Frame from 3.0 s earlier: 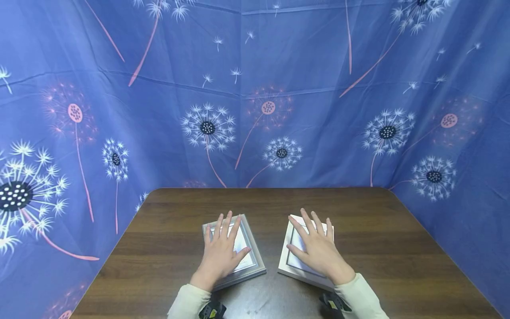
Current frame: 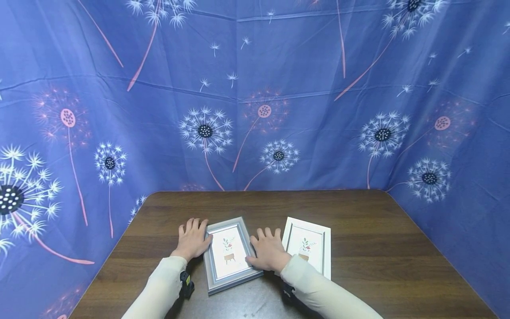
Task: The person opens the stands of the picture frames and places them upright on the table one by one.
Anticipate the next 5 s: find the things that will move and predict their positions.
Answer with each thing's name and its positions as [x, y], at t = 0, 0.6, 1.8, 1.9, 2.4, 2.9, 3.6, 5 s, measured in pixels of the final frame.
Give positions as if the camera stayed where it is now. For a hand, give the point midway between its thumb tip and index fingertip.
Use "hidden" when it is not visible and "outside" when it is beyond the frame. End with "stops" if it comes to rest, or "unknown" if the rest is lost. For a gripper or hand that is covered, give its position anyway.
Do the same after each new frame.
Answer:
left hand: [212, 230] [215, 230] [215, 227] [215, 226] [215, 221] [215, 218] [217, 218] [223, 221]
right hand: [253, 252] [252, 253] [257, 246] [257, 245] [262, 239] [263, 237] [274, 235] [287, 233]

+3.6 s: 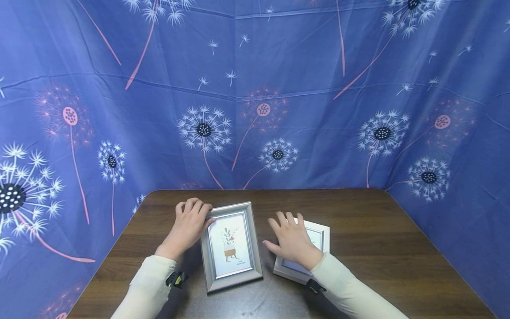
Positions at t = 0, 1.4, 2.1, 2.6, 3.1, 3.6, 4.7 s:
silver picture frame: [229, 245] [232, 246] [233, 244] [232, 237] [233, 229] [238, 229] [247, 231]
left hand: [215, 216] [221, 219] [227, 218] [228, 217] [228, 213] [224, 209] [229, 218]
right hand: [272, 233] [285, 231] [286, 227] [288, 224] [289, 224] [291, 222] [284, 215]

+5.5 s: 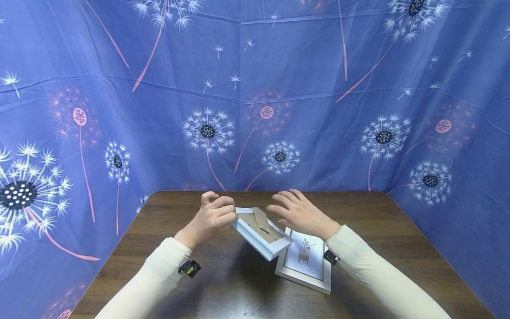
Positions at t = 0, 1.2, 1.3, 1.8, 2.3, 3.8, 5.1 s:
right hand: [278, 217] [270, 217] [270, 216] [271, 216] [274, 215] [278, 211] [287, 202]

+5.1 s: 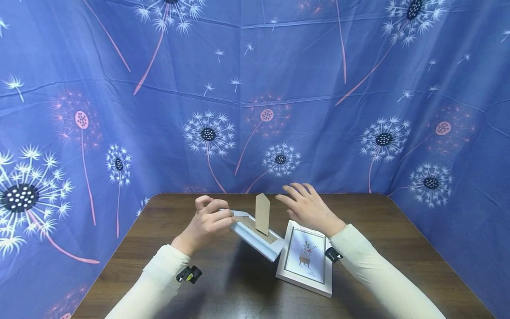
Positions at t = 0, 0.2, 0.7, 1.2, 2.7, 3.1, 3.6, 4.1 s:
silver picture frame: [257, 235] [255, 233] [251, 229] [248, 228] [239, 230] stops
left hand: [237, 221] [236, 219] [239, 215] [236, 215] [235, 209] stops
right hand: [288, 204] [291, 204] [298, 206] [302, 207] [309, 212] [306, 214] [298, 220] [288, 228]

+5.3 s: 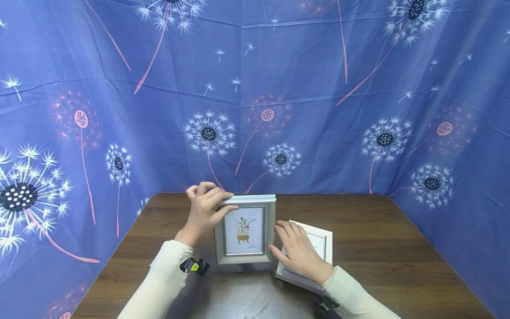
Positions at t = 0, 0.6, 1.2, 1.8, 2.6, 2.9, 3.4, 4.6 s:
silver picture frame: [244, 230] [243, 228] [237, 220] [230, 215] [226, 210] [225, 210] stops
left hand: [239, 204] [237, 200] [231, 192] [225, 187] [221, 182] [220, 184] stops
right hand: [277, 239] [276, 236] [269, 228] [261, 222] [255, 217] [253, 218] stops

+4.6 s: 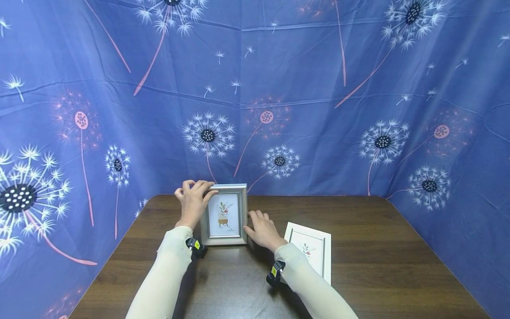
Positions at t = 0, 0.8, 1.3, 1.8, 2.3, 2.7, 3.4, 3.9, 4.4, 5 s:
left hand: [219, 188] [218, 186] [220, 187] [223, 187] [232, 190] [241, 193] [264, 206] [274, 212] [283, 219] [289, 226]
right hand: [250, 223] [250, 222] [253, 221] [260, 220] [272, 220] [280, 222] [295, 225] [304, 227] [315, 228] [324, 230]

